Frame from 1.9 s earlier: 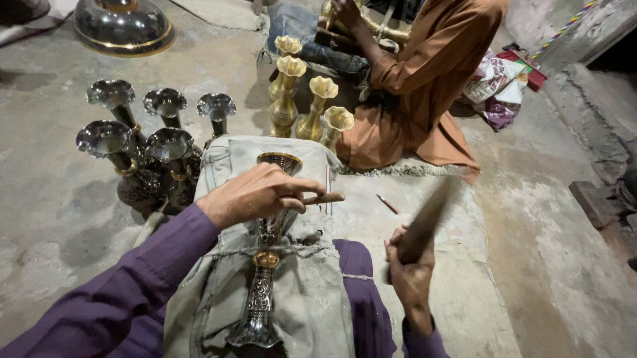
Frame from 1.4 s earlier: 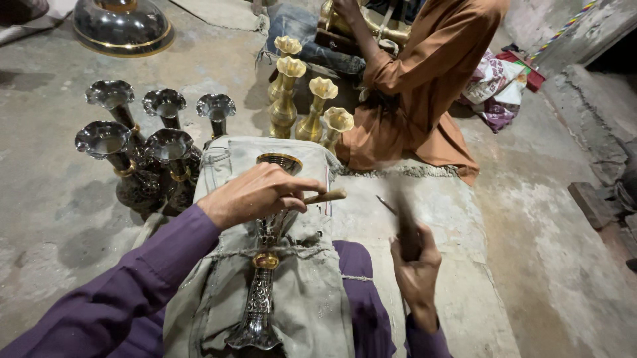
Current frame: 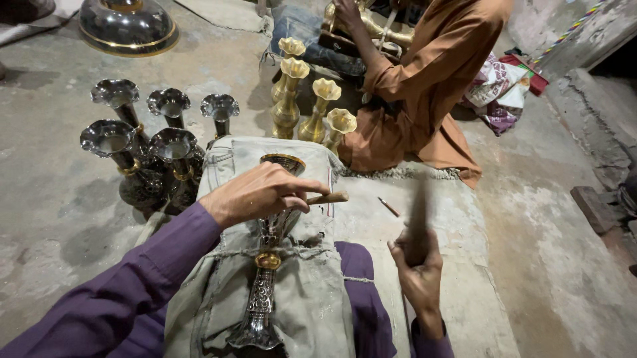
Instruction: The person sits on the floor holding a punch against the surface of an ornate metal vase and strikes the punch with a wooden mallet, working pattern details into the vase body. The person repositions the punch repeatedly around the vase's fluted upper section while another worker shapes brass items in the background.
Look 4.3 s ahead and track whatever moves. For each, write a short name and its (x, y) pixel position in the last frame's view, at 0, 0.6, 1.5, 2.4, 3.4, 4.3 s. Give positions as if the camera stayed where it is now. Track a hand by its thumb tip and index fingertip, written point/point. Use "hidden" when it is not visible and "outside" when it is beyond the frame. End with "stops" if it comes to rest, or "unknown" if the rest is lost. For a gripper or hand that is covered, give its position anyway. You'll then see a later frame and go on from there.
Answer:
flat wooden mallet stick: (418, 225) (424, 226) (406, 228) (404, 220) (409, 208) (403, 218)
right hand: (394, 243)/(407, 230) (392, 247)/(402, 228) (394, 251)/(402, 232) (395, 247)/(409, 215) (396, 247)/(420, 215) (398, 244)/(408, 213)

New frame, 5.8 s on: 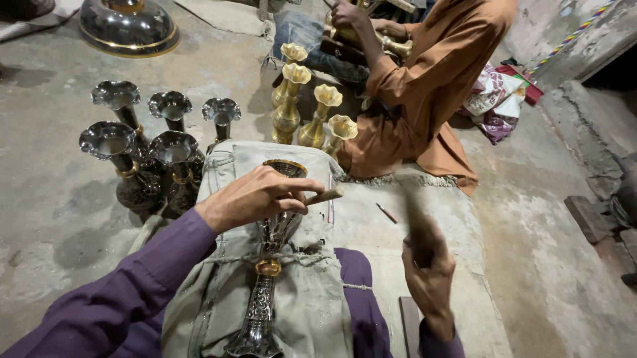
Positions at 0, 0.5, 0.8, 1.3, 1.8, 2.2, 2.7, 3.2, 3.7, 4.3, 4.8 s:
flat wooden mallet stick: (417, 223) (394, 218) (415, 226) (391, 216) (384, 222) (424, 227) (392, 214) (424, 229) (423, 231) (442, 220) (435, 218)
right hand: (409, 244)/(427, 216) (407, 251)/(417, 219) (404, 247)/(423, 220) (408, 255)/(416, 220) (402, 257)/(406, 223) (412, 245)/(430, 218) (414, 248)/(418, 219) (406, 249)/(416, 216) (402, 246)/(415, 217) (415, 242)/(433, 215) (407, 243)/(415, 225)

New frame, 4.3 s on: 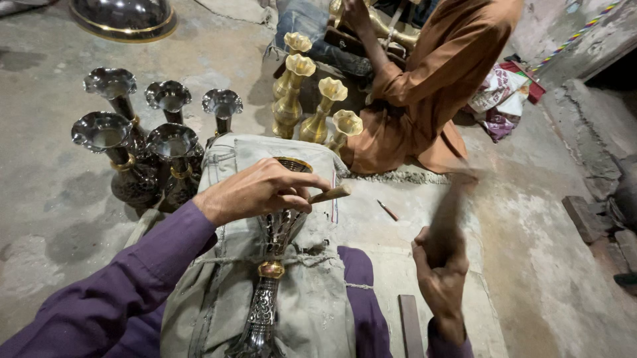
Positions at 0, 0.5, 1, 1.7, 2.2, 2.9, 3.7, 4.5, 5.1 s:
small engraving punch: (327, 196) (324, 196) (303, 177) (321, 194) (320, 194) (322, 192) (320, 186) stops
flat wooden mallet stick: (446, 221) (439, 218) (427, 230) (419, 197) (415, 200) (391, 208) (419, 191) (427, 191) (401, 197)
left hand: (309, 210)/(334, 185) (307, 210)/(330, 183) (299, 193)/(314, 165) (304, 205)/(324, 182) (302, 207)/(324, 183) (305, 203)/(326, 181) stops
right hand: (418, 242)/(437, 216) (409, 243)/(418, 225) (387, 264)/(412, 227) (384, 244)/(398, 230) (410, 235)/(434, 202) (412, 246)/(420, 211) (407, 235)/(423, 205) (401, 233)/(412, 211) (398, 238)/(418, 197)

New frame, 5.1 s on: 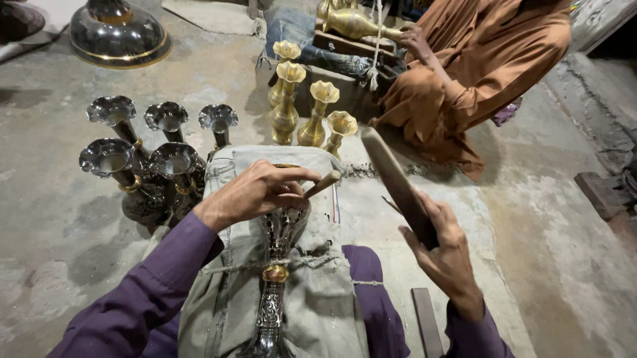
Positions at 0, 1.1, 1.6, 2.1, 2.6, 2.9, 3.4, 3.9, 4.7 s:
flat wooden mallet stick: (402, 191) (412, 182) (421, 184) (408, 190) (397, 194) (410, 189) (419, 189) (401, 193) (423, 186)
right hand: (403, 232)/(418, 190) (414, 222)/(430, 188) (421, 224)/(437, 186) (421, 224)/(429, 184) (425, 227)/(421, 186) (423, 216)/(433, 180) (421, 221)/(433, 184) (419, 221)/(422, 184) (421, 217)/(431, 182)

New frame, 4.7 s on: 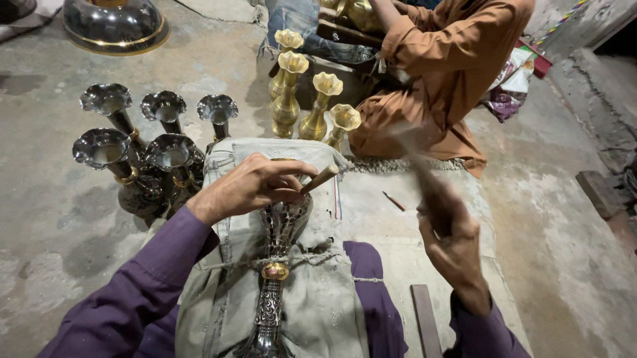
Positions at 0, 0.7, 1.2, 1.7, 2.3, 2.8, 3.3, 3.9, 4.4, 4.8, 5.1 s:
small engraving punch: (317, 181) (318, 180) (320, 180) (319, 178) (317, 176) (318, 175) (311, 169) (309, 168) stops
flat wooden mallet stick: (427, 183) (399, 191) (432, 192) (444, 176) (450, 169) (422, 174) (376, 207) (391, 173) (421, 151) (403, 167) (416, 157)
left hand: (299, 200)/(318, 170) (301, 199)/(322, 169) (303, 201)/(322, 172) (303, 198)/(323, 167) (300, 197)/(319, 167) (300, 197)/(319, 166) (297, 191)/(315, 162) (293, 192)/(309, 163) stops
right hand: (424, 214)/(435, 179) (431, 219)/(419, 184) (423, 220)/(425, 183) (419, 216)/(424, 190) (432, 207)/(448, 179) (431, 211)/(442, 175) (410, 238)/(391, 196) (429, 211)/(414, 165) (428, 205)/(438, 161) (434, 204)/(435, 158) (436, 201)/(441, 156)

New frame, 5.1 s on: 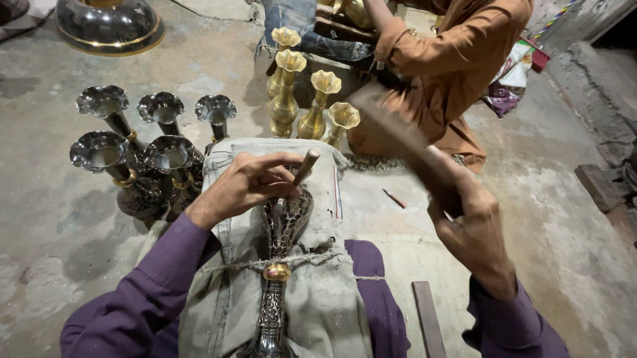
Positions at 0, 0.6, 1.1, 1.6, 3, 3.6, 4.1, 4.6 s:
small engraving punch: (305, 168) (307, 169) (308, 170) (308, 173) (281, 164) (282, 162) (215, 186) (233, 257)
flat wooden mallet stick: (416, 154) (396, 179) (398, 176) (397, 173) (387, 136) (378, 135) (352, 214) outside
left hand: (292, 191)/(306, 162) (294, 192)/(308, 165) (294, 194)/(312, 163) (294, 195)/(310, 164) (282, 187)/(282, 151) (279, 188)/(282, 153) (234, 204)/(216, 173) (252, 272)/(236, 248)
right hand: (436, 198)/(441, 153) (432, 207)/(417, 165) (434, 202)/(429, 164) (432, 202)/(429, 161) (431, 161)/(403, 121) (408, 168)/(384, 124) (378, 269)/(368, 240) (306, 356)/(291, 333)

